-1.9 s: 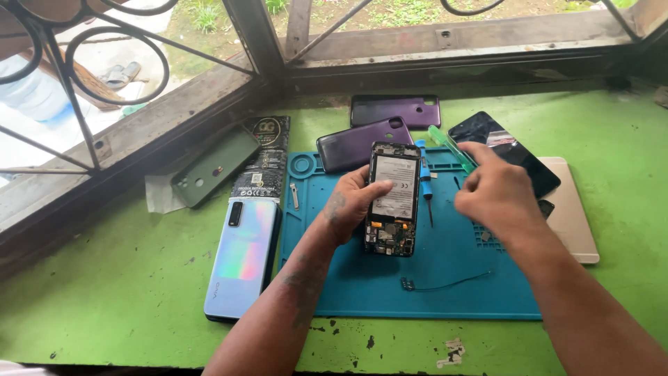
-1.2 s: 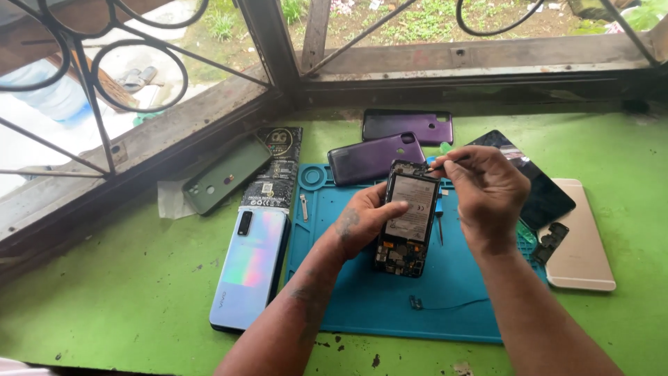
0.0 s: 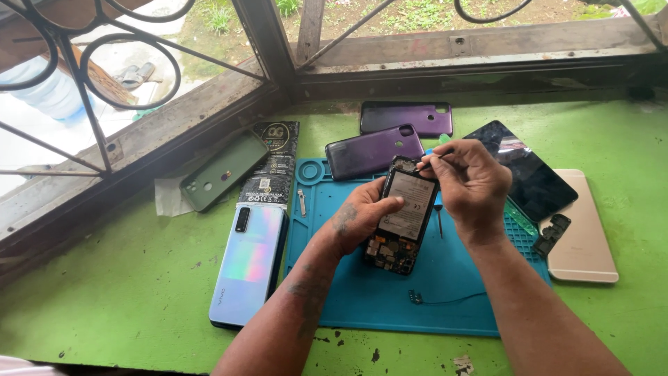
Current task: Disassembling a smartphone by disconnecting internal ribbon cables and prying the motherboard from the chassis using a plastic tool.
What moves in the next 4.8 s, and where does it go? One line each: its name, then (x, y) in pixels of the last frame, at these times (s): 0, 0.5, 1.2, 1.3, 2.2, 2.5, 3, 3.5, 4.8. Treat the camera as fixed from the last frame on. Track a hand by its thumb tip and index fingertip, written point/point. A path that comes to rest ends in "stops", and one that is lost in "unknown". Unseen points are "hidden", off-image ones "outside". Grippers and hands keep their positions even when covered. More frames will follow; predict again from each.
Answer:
opened smartphone with exposed battery: (402, 215) (400, 215) (394, 204) (393, 201) (383, 193) (384, 193) (390, 197) (392, 200) (383, 193)
thin black tweezers: (436, 160) (442, 160) (458, 195) (459, 209) hidden hidden hidden hidden hidden
blue plastic pry pick: hidden hidden hidden hidden (418, 206) (418, 207) (434, 160) (423, 157) (417, 183)
left hand: (403, 202)/(411, 193) (402, 203)/(413, 194) (393, 188)/(399, 175) (389, 184)/(395, 174) (375, 178)/(378, 161) (375, 178)/(377, 161) (391, 185)/(387, 163) (395, 187)/(395, 168) (381, 180)/(379, 160)
right hand: (434, 155)/(436, 153) (441, 157)/(442, 152) (456, 177)/(448, 164) (456, 185)/(447, 174) (419, 210)/(424, 197) (416, 211)/(421, 203) (436, 162)/(427, 173) (426, 152)/(427, 173) (419, 182)/(429, 202)

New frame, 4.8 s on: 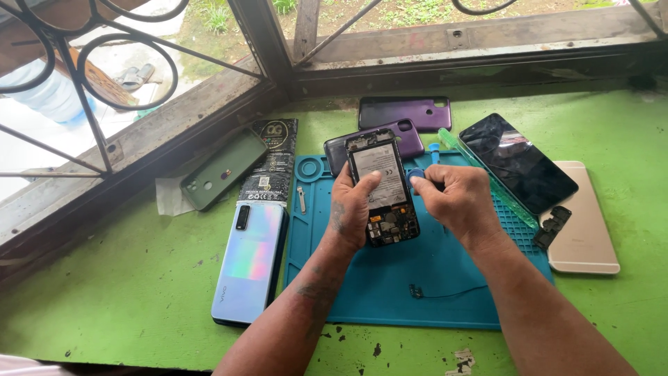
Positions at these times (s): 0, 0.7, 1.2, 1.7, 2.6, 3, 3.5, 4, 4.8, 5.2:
opened smartphone with exposed battery: (382, 187) (379, 185) (381, 188) (397, 204) (400, 156) (405, 165) (379, 169) stops
blue plastic pry pick: (415, 176) (415, 186) (423, 180) (406, 184) (434, 164) (447, 155) (441, 160) (446, 158) (437, 161) (442, 159)
left hand: (380, 174)/(377, 154) (375, 172)/(371, 151) (382, 176)/(377, 155) (384, 175)/(401, 164) (384, 173)/(388, 176) (377, 173)/(399, 175) (387, 174)/(392, 179) (390, 179)/(391, 175) (388, 179)/(389, 173) (394, 178)/(395, 176)
right hand: (417, 175)/(428, 196) (415, 186)/(426, 207) (419, 185)/(437, 205) (408, 184)/(408, 186) (436, 161)/(432, 169) (449, 155)/(446, 161) (440, 161)/(436, 161) (447, 159)/(442, 176) (438, 164)/(437, 178) (445, 161)/(447, 175)

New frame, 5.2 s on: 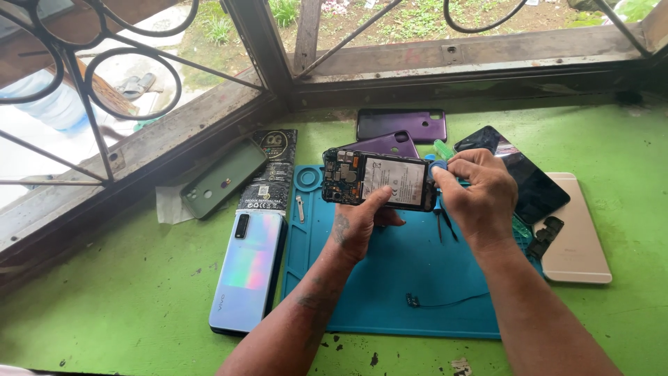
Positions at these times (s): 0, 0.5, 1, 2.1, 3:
opened smartphone with exposed battery: (379, 180) (376, 179) (368, 175) (363, 173) (387, 196)
blue plastic pry pick: (437, 169) (431, 173) (422, 179) (416, 184) (439, 177)
left hand: (391, 188)/(392, 186) (386, 185)/(389, 186) (378, 185)/(381, 182) (370, 178)/(373, 175) (389, 190)/(379, 174)
right hand: (440, 171)/(442, 185) (433, 174)/(440, 188) (424, 176)/(431, 190) (418, 183)/(422, 196) (434, 175)/(450, 199)

